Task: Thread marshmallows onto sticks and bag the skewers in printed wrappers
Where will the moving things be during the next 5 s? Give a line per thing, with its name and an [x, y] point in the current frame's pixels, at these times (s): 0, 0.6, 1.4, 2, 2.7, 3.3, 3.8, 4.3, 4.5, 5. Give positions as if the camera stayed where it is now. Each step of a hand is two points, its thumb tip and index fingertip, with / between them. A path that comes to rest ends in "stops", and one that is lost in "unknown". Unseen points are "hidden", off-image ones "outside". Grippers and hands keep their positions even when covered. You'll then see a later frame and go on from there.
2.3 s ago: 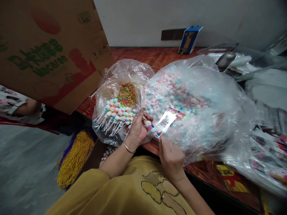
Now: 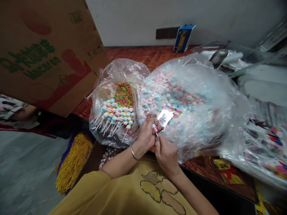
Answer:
pastel marshmallow skewer: [153, 124] [153, 121] [164, 127] [160, 133] [163, 140] [161, 134] [179, 145] [197, 160] [197, 159] [195, 152]
printed clear wrapper: [151, 121] [151, 118] [163, 124] [158, 131] [163, 139] [160, 133] [182, 146] [200, 161] [201, 160] [198, 153]
gold twist tie: hidden hidden hidden hidden hidden hidden [214, 166] [194, 163] [186, 162] [178, 157]
left hand: [153, 111]/[156, 116] [159, 116]/[159, 119] [171, 142]/[168, 146] [171, 148]/[172, 148] [171, 158]/[171, 154] [166, 149]/[165, 147] [167, 145]/[173, 147] [176, 159]/[180, 161] [173, 157]/[180, 159] [176, 153]/[178, 152]
right hand: [156, 138]/[154, 138] [155, 140]/[154, 147] [168, 146]/[162, 150] [176, 151]/[170, 151] [173, 159]/[165, 157] [213, 176]/[209, 175] [212, 171]/[211, 174] [197, 167]/[196, 165] [191, 162]/[189, 161] [184, 160]/[184, 159]

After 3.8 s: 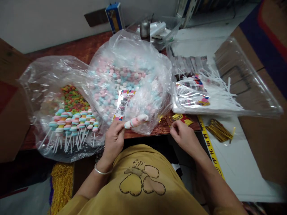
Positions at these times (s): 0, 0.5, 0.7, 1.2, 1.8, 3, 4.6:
pastel marshmallow skewer: [135, 121] [148, 126] [149, 124] [147, 120] [146, 116] [130, 123] hidden
printed clear wrapper: [137, 121] [150, 125] [151, 123] [149, 119] [148, 114] [132, 123] hidden
printed clear wrapper: [122, 105] [122, 105] [122, 105] [122, 105] [122, 105] [122, 105] [119, 111]
gold twist tie: [170, 122] [145, 129] [143, 132] [138, 131] [138, 129] hidden hidden
left hand: [125, 127]/[131, 126] [135, 134]/[141, 134] [133, 134]/[139, 132] [135, 129]/[136, 127] [138, 126]/[137, 128] [127, 139]/[135, 144] [97, 130]/[100, 126]
right hand: [170, 127]/[171, 129] [147, 131]/[146, 129] [144, 130]/[145, 130] [141, 131]/[142, 130] [139, 127]/[142, 129] [133, 132]/[127, 134] [114, 156]/[114, 159]

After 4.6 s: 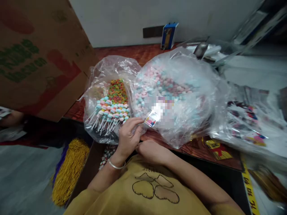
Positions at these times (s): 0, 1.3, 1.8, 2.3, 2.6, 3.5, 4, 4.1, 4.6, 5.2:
printed clear wrapper: [155, 114] [157, 106] [158, 104] [164, 108] [168, 109] [160, 114] [159, 114] [160, 114] [158, 115] [154, 113]
left hand: [142, 124]/[145, 122] [154, 102]/[154, 107] [159, 105]/[155, 107] [178, 122]/[175, 123] [166, 109]/[169, 113] [169, 108]/[164, 113] [163, 108]/[156, 114] [163, 108]/[155, 116] [157, 107]/[154, 114] [151, 105]/[150, 111]
right hand: [138, 153]/[138, 156] [170, 102]/[170, 105] [166, 99]/[166, 104] [176, 105]/[178, 98] [179, 108]/[183, 97] [169, 112]/[170, 117] [167, 112]/[168, 118] [167, 112]/[168, 117] [172, 107]/[168, 119] [164, 114]/[164, 114]

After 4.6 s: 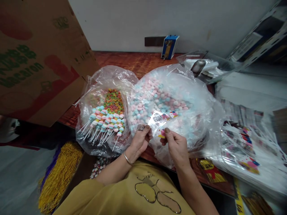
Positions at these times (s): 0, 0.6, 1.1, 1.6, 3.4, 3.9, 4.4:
printed clear wrapper: [152, 131] [149, 130] [145, 130] [145, 128] [150, 128] [144, 129] [135, 133]
left hand: [151, 126]/[148, 130] [145, 124]/[144, 127] [146, 127]/[144, 128] [149, 128]/[145, 130] [151, 127]/[149, 129] [145, 127]/[146, 128] [136, 125]/[138, 131]
right hand: [166, 129]/[161, 139] [157, 135]/[157, 134] [156, 133]/[156, 134] [157, 133]/[158, 129] [160, 129]/[156, 134] [150, 135]/[146, 132] [138, 140]/[137, 133]

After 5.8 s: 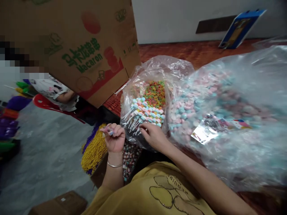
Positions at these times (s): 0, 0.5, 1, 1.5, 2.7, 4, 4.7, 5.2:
printed clear wrapper: [109, 131] [119, 128] [157, 123] [164, 127] [171, 126] [183, 123] [182, 129] [184, 128]
pastel marshmallow skewer: hidden [149, 115] [191, 136] [195, 144] [183, 143] [189, 136] [186, 138] [190, 138]
left hand: [103, 128]/[109, 131] [113, 125]/[119, 130] [154, 116]/[154, 126] [168, 123]/[163, 128] [178, 119]/[176, 119] [193, 121]/[194, 122] [185, 111]/[183, 109] [194, 114]/[192, 120]
right hand: [141, 128]/[138, 127] [148, 120]/[147, 114] [231, 165]/[221, 157] [238, 176]/[229, 167] [206, 167]/[197, 168] [197, 156]/[186, 159] [197, 157]/[194, 149] [194, 154]/[189, 157]

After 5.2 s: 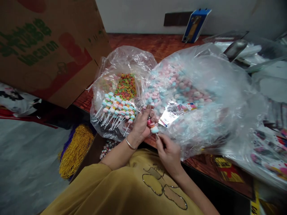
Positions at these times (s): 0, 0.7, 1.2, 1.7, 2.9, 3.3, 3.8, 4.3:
printed clear wrapper: [146, 116] [149, 116] [152, 112] [152, 112] [156, 113] [157, 113] [160, 109] [154, 113]
pastel marshmallow skewer: [152, 124] [153, 124] [156, 121] [156, 121] [159, 121] [160, 123] [163, 118] [157, 122]
left hand: [152, 102]/[153, 108] [150, 101]/[153, 108] [152, 104]/[155, 107] [159, 111]/[157, 114] [162, 113]/[157, 109] [162, 114]/[160, 113] [162, 108]/[163, 108] [158, 101]/[158, 107]
right hand: [156, 137]/[153, 140] [163, 139]/[158, 132] [161, 135]/[154, 137] [161, 138]/[160, 131] [165, 137]/[161, 140] [166, 138]/[161, 145] [167, 135]/[161, 139] [163, 137]/[159, 139]

